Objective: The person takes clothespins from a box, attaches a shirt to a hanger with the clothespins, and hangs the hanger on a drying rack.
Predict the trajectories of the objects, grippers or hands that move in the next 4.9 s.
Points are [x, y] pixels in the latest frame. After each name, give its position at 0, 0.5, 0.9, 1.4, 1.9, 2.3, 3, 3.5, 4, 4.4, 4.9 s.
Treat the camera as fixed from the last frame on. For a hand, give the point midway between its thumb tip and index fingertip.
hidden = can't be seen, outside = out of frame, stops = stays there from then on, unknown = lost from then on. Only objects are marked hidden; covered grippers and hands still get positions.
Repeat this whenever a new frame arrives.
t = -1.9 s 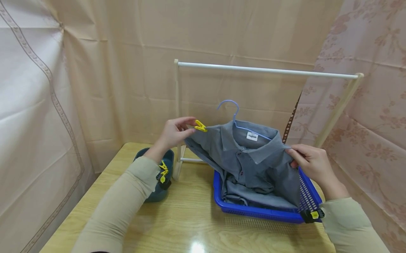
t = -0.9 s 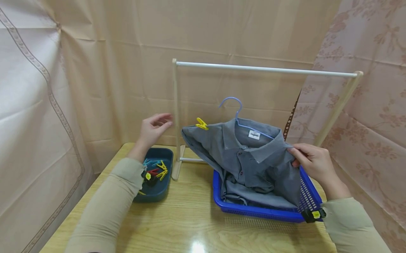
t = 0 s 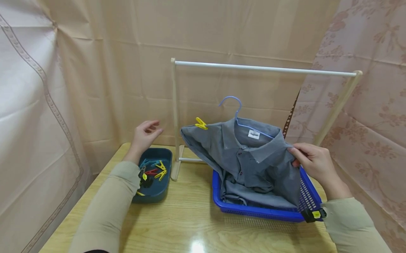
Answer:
left hand: [162, 126] [162, 134] [162, 139] [162, 146] [164, 154] [163, 159] [161, 164] [161, 166] [160, 167] [160, 166] [160, 162]

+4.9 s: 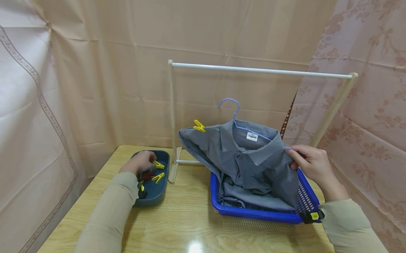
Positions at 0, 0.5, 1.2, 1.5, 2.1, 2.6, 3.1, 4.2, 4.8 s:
yellow clothespin: [159, 165] [157, 162] [160, 154] [161, 151] [163, 146] [167, 144] [171, 141] [188, 138] [200, 138]
left hand: [157, 164] [156, 160] [159, 153] [159, 150] [162, 146] [166, 145] [169, 142] [186, 140] [197, 139]

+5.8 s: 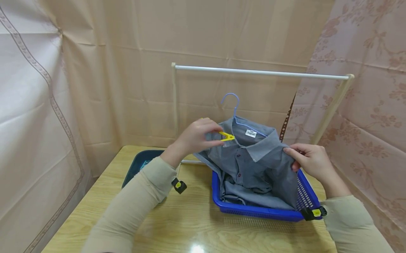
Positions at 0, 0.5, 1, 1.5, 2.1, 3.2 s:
yellow clothespin: [227, 137] [237, 138] [247, 140] [253, 139] [261, 139] hidden
left hand: [224, 139] [234, 139] [245, 141] [251, 140] [258, 141] unknown

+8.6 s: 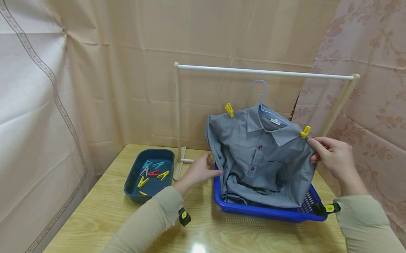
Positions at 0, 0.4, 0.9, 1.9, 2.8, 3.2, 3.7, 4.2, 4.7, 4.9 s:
gray button-up shirt: [264, 157] [265, 157] [266, 158] [274, 161] stops
light blue hanger: [261, 105] [263, 105] [264, 106] [274, 108] stops
yellow clothespin: [230, 110] [232, 111] [234, 111] [243, 114] stops
yellow clothespin: [306, 132] [307, 133] [308, 133] [319, 134] stops
blue plastic basket: [267, 193] [267, 192] [267, 193] [280, 198] stops
left hand: [216, 162] [220, 170] [221, 173] [230, 175] [230, 167] [238, 163] [247, 179] [246, 191] [243, 195] [243, 194]
right hand: [310, 141] [312, 142] [313, 142] [324, 144] stops

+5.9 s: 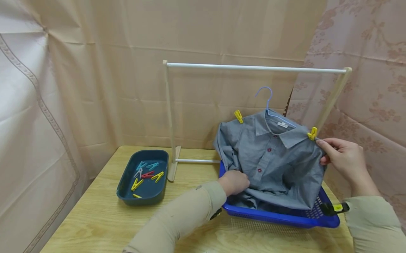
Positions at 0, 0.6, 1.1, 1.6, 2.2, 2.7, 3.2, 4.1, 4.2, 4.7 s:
gray button-up shirt: [270, 160] [271, 160] [270, 160] [270, 160] [272, 158] [273, 157] [273, 155] [269, 150] [269, 149] [262, 146]
light blue hanger: [268, 109] [268, 110] [267, 110] [268, 109] [271, 107] [273, 106] [275, 104] [276, 101] [275, 101] [269, 102]
yellow clothespin: [239, 117] [239, 117] [239, 117] [239, 117] [242, 115] [244, 113] [246, 110] [245, 108] [244, 108] [239, 109]
yellow clothespin: [313, 134] [312, 134] [312, 134] [312, 134] [315, 132] [318, 132] [321, 131] [322, 130] [322, 130] [315, 130]
left hand: [242, 187] [240, 193] [241, 190] [242, 186] [244, 177] [243, 166] [241, 156] [233, 138] [232, 136] [223, 129]
right hand: [319, 143] [319, 143] [319, 143] [319, 143] [322, 142] [326, 142] [328, 141] [329, 140] [328, 140] [322, 140]

